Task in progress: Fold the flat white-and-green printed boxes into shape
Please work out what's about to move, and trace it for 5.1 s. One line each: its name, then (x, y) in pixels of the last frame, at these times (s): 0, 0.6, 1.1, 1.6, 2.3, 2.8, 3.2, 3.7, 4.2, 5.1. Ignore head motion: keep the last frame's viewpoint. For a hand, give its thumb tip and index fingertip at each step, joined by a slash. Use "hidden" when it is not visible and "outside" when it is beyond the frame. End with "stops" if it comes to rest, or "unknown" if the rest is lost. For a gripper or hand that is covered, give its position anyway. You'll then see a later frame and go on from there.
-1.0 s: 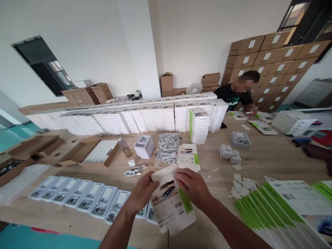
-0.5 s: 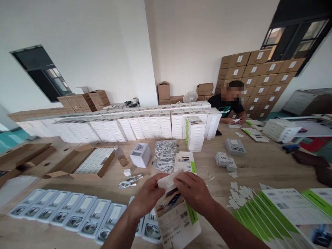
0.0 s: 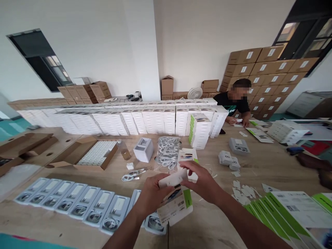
white-and-green printed box: (174, 198) (175, 202) (162, 210) (158, 210) (167, 203) (171, 201) (164, 215) (158, 221) (158, 219) (158, 217)
left hand: (172, 188)/(173, 180) (172, 182)/(177, 176) (147, 178)/(170, 181) (146, 193)/(172, 195) (161, 187)/(165, 187) (161, 185)/(156, 170) (160, 189)/(161, 182) (162, 190)/(165, 182) (163, 192)/(165, 176) (160, 185)/(163, 176)
right hand: (183, 181)/(179, 164) (181, 178)/(180, 175) (182, 173)/(182, 173) (169, 190)/(168, 181) (175, 189)/(169, 192) (181, 186)/(183, 169) (186, 177)/(181, 179) (179, 183)/(176, 184) (177, 185)/(179, 193) (178, 186)/(174, 191)

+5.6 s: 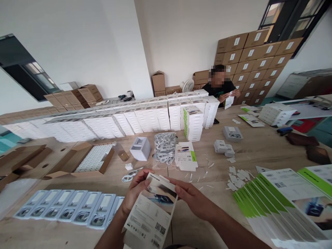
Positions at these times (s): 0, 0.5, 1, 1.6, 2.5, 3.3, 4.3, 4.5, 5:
white-and-green printed box: (152, 212) (157, 205) (162, 215) (115, 206) (137, 205) (151, 201) (157, 209) (154, 210) (156, 218)
tray with charger and cable: hidden hidden hidden (160, 205) (160, 206) (161, 179) hidden hidden hidden
left hand: (150, 180)/(153, 173) (154, 195)/(159, 185) (159, 199)/(164, 190) (106, 226)/(104, 211) (131, 210)/(118, 198) (149, 208)/(142, 182) (142, 179)/(144, 171) (141, 183)/(145, 174) (146, 194)/(151, 182)
right hand: (174, 188)/(164, 180) (168, 180)/(164, 185) (169, 188)/(170, 190) (182, 199)/(181, 198) (167, 210)/(164, 188) (164, 186)/(170, 168) (169, 174)/(163, 176) (167, 173)/(165, 164) (162, 180)/(161, 182)

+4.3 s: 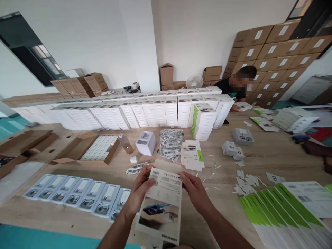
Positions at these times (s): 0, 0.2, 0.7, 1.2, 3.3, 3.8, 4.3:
white-and-green printed box: (162, 205) (158, 206) (160, 215) (160, 214) (204, 108) stops
white-and-green printed box: (192, 154) (192, 154) (192, 154) (192, 154) (192, 154) (191, 154) (195, 162)
left hand: (154, 178)/(155, 169) (154, 183)/(156, 172) (158, 194)/(162, 181) (159, 191)/(162, 174) (150, 209)/(151, 196) unknown
right hand: (181, 175)/(173, 176) (180, 174)/(176, 163) (174, 180)/(172, 182) (171, 184)/(169, 184) (282, 199)/(283, 179) (201, 156)/(205, 155) (204, 164)/(202, 168)

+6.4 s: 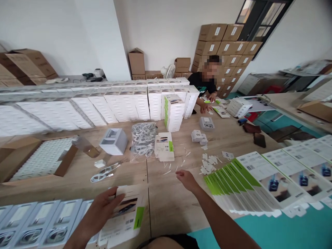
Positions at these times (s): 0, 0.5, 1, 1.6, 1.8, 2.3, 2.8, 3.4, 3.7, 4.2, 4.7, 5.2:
white-and-green printed box: (123, 216) (102, 214) (81, 213) outside outside outside outside outside outside (130, 206) (132, 218) (132, 223)
small white hang tab: hidden hidden (184, 160) (133, 193) (134, 198) (134, 200) (134, 202) (141, 190) (149, 187) (149, 185) (142, 177) (138, 181)
right hand: (179, 176)/(176, 173) (196, 163)/(200, 164) (185, 157)/(185, 158) (146, 197)/(138, 197) (142, 198)/(135, 193) (138, 206)/(134, 215) (168, 179)/(166, 181) (184, 167)/(182, 167) (155, 179)/(152, 177) (147, 187)/(146, 187) (155, 176)/(150, 176) (157, 180)/(145, 184)

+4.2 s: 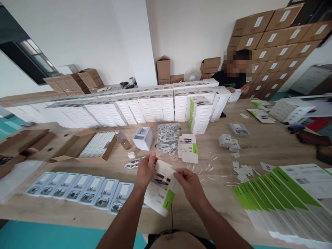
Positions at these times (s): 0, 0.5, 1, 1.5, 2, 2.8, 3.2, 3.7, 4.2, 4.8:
white-and-green printed box: (161, 187) (167, 191) (170, 191) (173, 190) (171, 188) (169, 187) (159, 192) (156, 195) (159, 197) (166, 185)
small white hang tab: (176, 173) (172, 164) (169, 165) (176, 171) (173, 170) (173, 167) hidden hidden hidden hidden
left hand: (156, 154)/(159, 163) (168, 170)/(170, 165) (168, 173)/(171, 165) (175, 177)/(175, 172) (172, 177)/(174, 169) (168, 171)/(173, 164) (138, 175)/(166, 177) (147, 192)/(171, 179) (151, 206)/(171, 184) (159, 174)/(162, 174)
right hand: (175, 174)/(174, 175) (183, 165)/(179, 165) (185, 169)/(175, 168) (185, 175)/(181, 166) (184, 171)/(181, 166) (180, 168)/(180, 159) (179, 162)/(182, 161) (167, 186)/(168, 172) (166, 196)/(170, 185) (173, 175)/(169, 181)

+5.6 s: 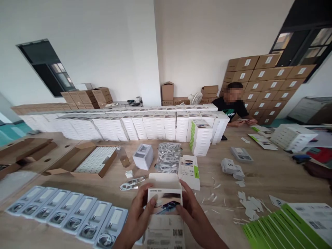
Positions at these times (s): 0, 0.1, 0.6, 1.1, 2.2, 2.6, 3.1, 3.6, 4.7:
white-and-green printed box: (164, 214) (165, 211) (164, 217) (167, 206) (160, 225) (158, 232) (160, 228) (162, 224) outside
left hand: (153, 199)/(152, 185) (152, 198)/(153, 187) (152, 203)/(156, 190) (157, 190)/(161, 180) (158, 197)/(163, 192) (159, 204)/(165, 194) (162, 203)/(165, 181) (154, 194)/(157, 186) outside/(142, 246)
right hand: (180, 205)/(180, 182) (182, 202)/(179, 183) (181, 193)/(180, 182) (184, 183)/(182, 181) (180, 191)/(176, 192) (182, 189)/(180, 190) (177, 197)/(179, 203) (185, 198)/(175, 193) (154, 232)/(153, 241)

